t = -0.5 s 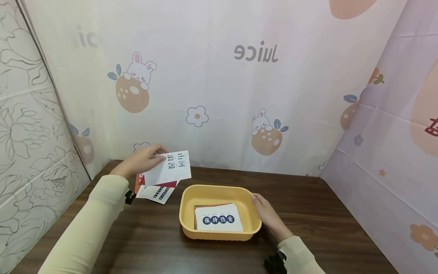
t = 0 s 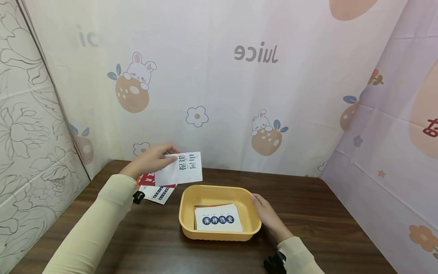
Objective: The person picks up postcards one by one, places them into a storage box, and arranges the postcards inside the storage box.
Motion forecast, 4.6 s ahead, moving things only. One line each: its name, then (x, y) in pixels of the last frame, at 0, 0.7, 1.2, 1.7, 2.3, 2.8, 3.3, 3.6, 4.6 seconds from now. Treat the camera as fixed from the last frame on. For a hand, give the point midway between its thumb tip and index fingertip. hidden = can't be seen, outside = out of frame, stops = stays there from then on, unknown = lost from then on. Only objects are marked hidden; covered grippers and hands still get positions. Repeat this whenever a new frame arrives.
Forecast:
white postcard with large dark characters: (178, 169) (197, 170) (210, 184) (218, 195) (220, 206) (220, 211) (218, 214) (218, 217) (218, 219)
left hand: (184, 158) (203, 160) (216, 173) (224, 185) (227, 195) (227, 200) (224, 204) (223, 207) (223, 211)

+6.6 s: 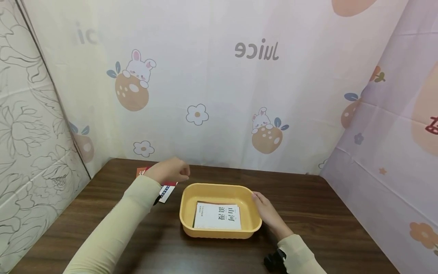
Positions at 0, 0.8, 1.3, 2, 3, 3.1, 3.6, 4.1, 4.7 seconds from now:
dark red postcard: (166, 183) (162, 175) (162, 175) (163, 175) (162, 173) (162, 173) (161, 170) (163, 165) (174, 163)
left hand: (194, 180) (168, 180) (169, 177) (173, 177) (173, 166) (173, 165) (172, 159) (173, 153) (185, 149)

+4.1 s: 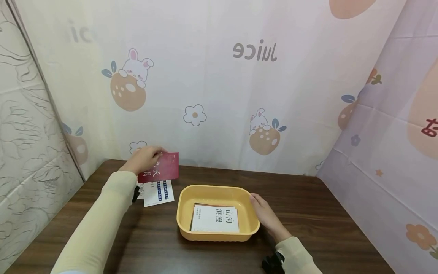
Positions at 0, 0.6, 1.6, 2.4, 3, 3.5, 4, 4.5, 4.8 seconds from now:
dark red postcard: (159, 167) (171, 164) (194, 178) (208, 195) (212, 209) (213, 213) stops
left hand: (169, 154) (182, 150) (202, 164) (219, 181) (225, 197) (226, 203) (225, 208) stops

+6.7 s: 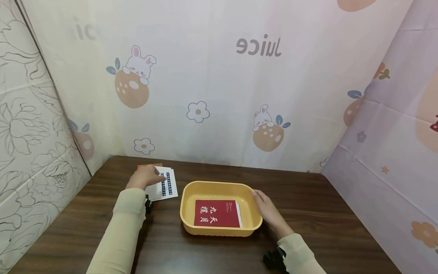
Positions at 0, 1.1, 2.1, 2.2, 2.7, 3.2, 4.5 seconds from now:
white postcard with blue stripes: (163, 185) (162, 184) (163, 177) (162, 173) (170, 164) (178, 162) (212, 181)
left hand: (167, 179) (163, 186) (158, 165) (158, 161) (166, 150) (176, 146) (223, 166)

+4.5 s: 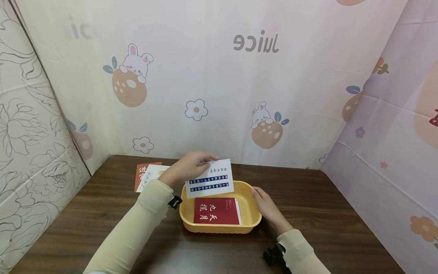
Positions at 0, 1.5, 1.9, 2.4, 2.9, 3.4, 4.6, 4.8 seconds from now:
white postcard with blue stripes: (209, 179) (217, 205) (218, 208) stops
left hand: (221, 164) (228, 196) (228, 200) (227, 202) (227, 203) (226, 201) (189, 160) (177, 162)

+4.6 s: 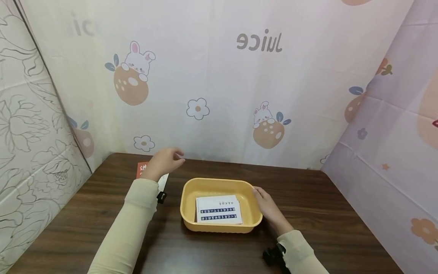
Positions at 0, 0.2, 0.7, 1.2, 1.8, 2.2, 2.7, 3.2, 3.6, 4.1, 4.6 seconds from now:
white postcard with sun and moon: (162, 182) (162, 182) (155, 177) (155, 177) (155, 178) (156, 177) (157, 176) (158, 168) (167, 160) (188, 166) (201, 175)
left hand: (190, 159) (178, 161) (160, 170) (156, 177) (156, 178) (156, 177) (152, 173) (153, 159) (162, 149) (186, 152) (202, 160)

